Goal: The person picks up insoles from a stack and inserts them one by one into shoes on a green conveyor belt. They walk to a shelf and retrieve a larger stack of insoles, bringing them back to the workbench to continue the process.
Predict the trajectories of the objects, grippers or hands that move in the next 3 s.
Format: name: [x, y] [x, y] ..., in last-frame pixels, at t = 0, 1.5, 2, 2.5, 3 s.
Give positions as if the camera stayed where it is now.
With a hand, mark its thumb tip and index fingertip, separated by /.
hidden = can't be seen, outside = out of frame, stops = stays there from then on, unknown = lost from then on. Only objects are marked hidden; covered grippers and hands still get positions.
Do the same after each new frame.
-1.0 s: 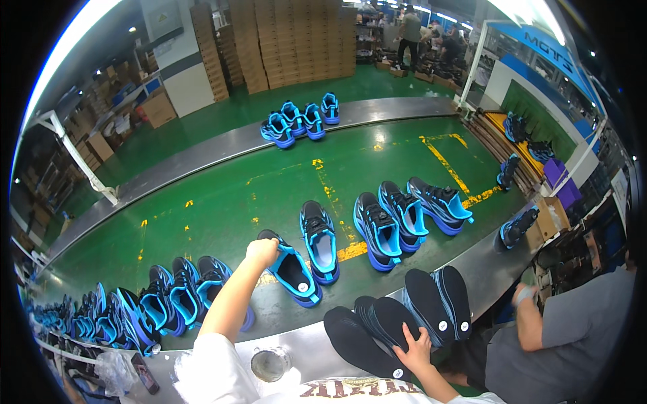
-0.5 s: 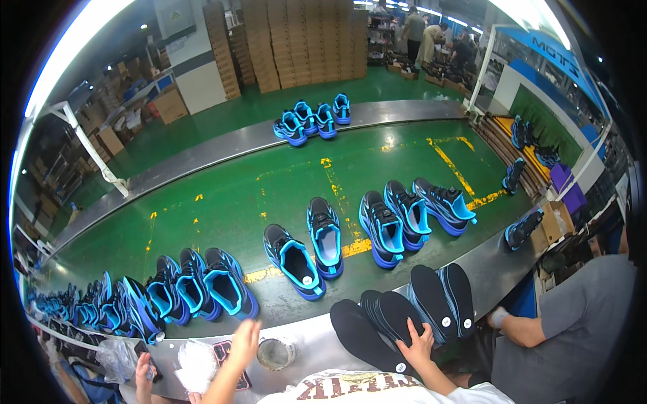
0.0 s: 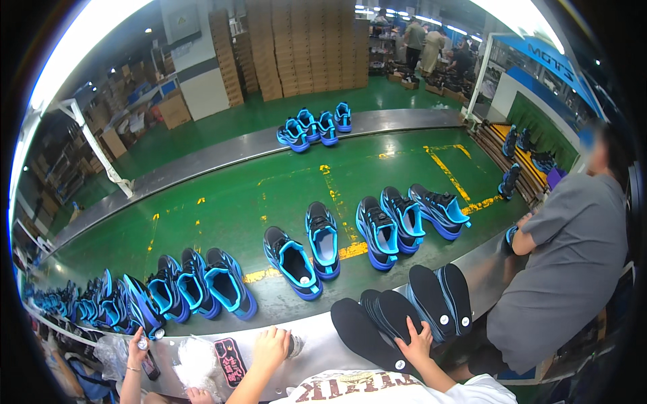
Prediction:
black and blue sneaker: [322, 239] [322, 239] [335, 246] stops
black insole with blue underside: [401, 315] [414, 313] [405, 253] [363, 260] [367, 254]
clear drinking cup: [291, 345] hidden hidden [357, 341] [357, 341]
left hand: [289, 335]/[284, 337] [323, 276]/[318, 262] [330, 217]/[324, 224] [329, 222]/[324, 229] [328, 226]/[326, 232]
right hand: [397, 341]/[410, 319] [421, 345]/[434, 327] [421, 266]/[420, 265] [354, 260]/[355, 262] [362, 253]/[363, 254]

